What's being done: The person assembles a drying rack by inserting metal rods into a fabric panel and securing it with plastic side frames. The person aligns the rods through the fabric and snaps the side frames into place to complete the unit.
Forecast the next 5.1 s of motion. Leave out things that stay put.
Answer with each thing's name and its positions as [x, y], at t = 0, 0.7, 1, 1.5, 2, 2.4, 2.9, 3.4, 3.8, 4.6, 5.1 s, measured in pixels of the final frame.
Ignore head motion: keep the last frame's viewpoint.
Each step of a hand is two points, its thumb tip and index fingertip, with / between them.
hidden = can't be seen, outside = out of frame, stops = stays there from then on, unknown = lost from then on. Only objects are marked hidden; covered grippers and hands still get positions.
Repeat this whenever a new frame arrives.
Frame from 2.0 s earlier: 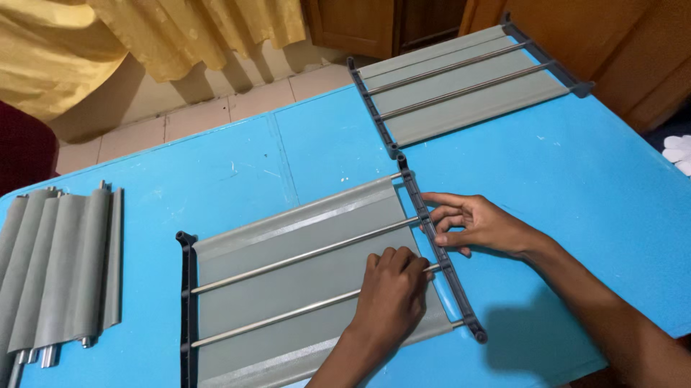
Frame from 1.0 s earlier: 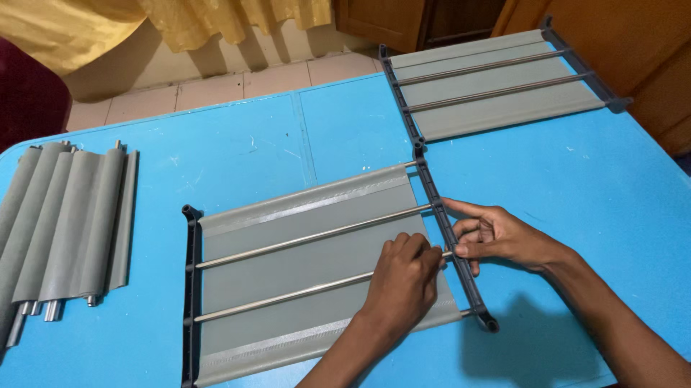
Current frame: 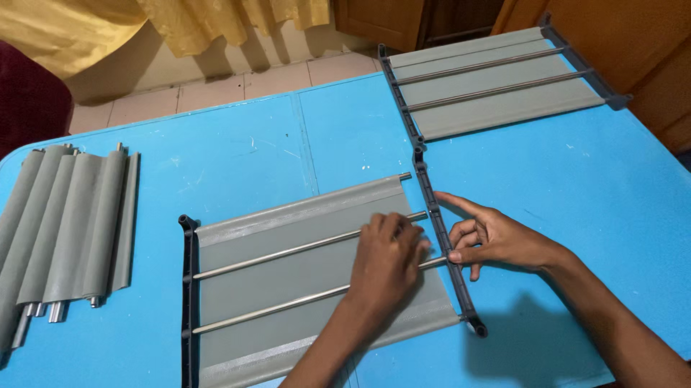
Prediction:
black plastic side frame: [445, 244] [452, 253] [454, 256] [453, 257] [457, 259] [456, 260] [455, 261] [456, 263] [456, 264] stops
gray fabric panel with metal rods: [311, 275] [317, 280] [318, 281] stops
left hand: [424, 246]/[421, 236] [419, 230]/[418, 227] [423, 232]/[422, 228] [424, 233]/[424, 228] [425, 235]/[427, 228] [429, 236]/[424, 231] [407, 200]/[403, 192] [411, 189]/[406, 192] [414, 192]/[410, 190] [414, 189]/[411, 191] [414, 195]/[410, 190]
right hand: [450, 256]/[439, 192] [446, 219]/[436, 219] [447, 223]/[445, 235] [448, 223]/[439, 221] [446, 222]/[441, 222] [446, 226]/[438, 224] [446, 226]/[440, 224] [450, 220]/[446, 231] [449, 221]/[444, 229] stops

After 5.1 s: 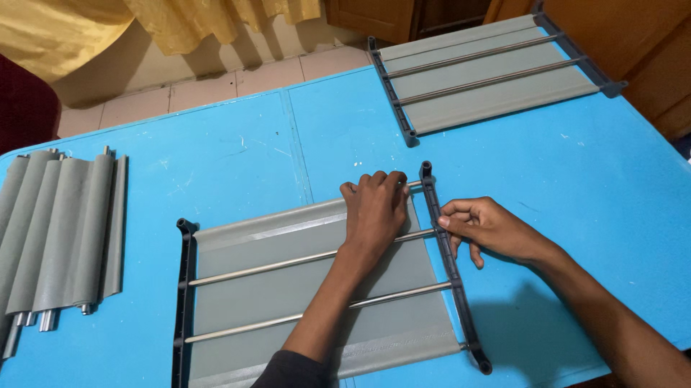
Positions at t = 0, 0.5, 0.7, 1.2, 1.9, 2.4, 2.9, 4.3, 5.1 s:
black plastic side frame: [450, 263] [450, 262] [449, 260] [443, 256] [426, 242] [441, 243] [440, 236] [422, 241] [424, 245]
gray fabric panel with metal rods: [312, 285] [314, 285] [314, 285] [311, 283] [296, 276] [293, 280] [288, 280] stops
left hand: [405, 190]/[402, 184] [417, 277]/[416, 260] [431, 319]/[426, 298] [414, 292]/[417, 283] [396, 279]/[400, 268] [390, 275]/[394, 265] [434, 319]/[432, 311] [443, 326]/[444, 312] [402, 273]/[402, 267]
right hand: [443, 221]/[438, 226] [441, 222]/[436, 205] [439, 227]/[432, 201] [434, 242]/[429, 189] [423, 259]/[420, 190] [438, 257]/[430, 193] [442, 262]/[438, 211] [432, 261]/[423, 224] [432, 265]/[426, 225]

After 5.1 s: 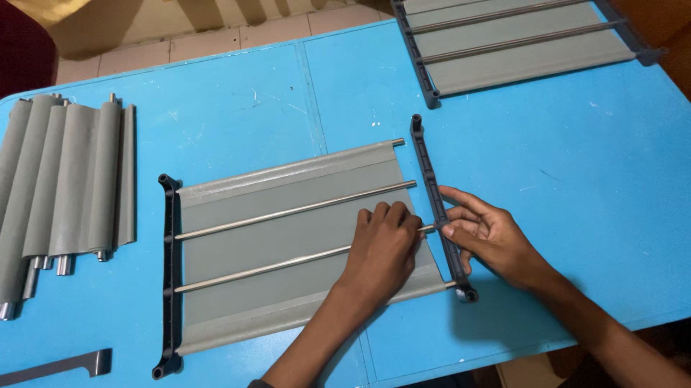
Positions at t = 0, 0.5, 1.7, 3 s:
left hand: [415, 237]/[416, 231] [416, 237]/[422, 229] [407, 246]/[419, 243] [406, 248]/[415, 248]

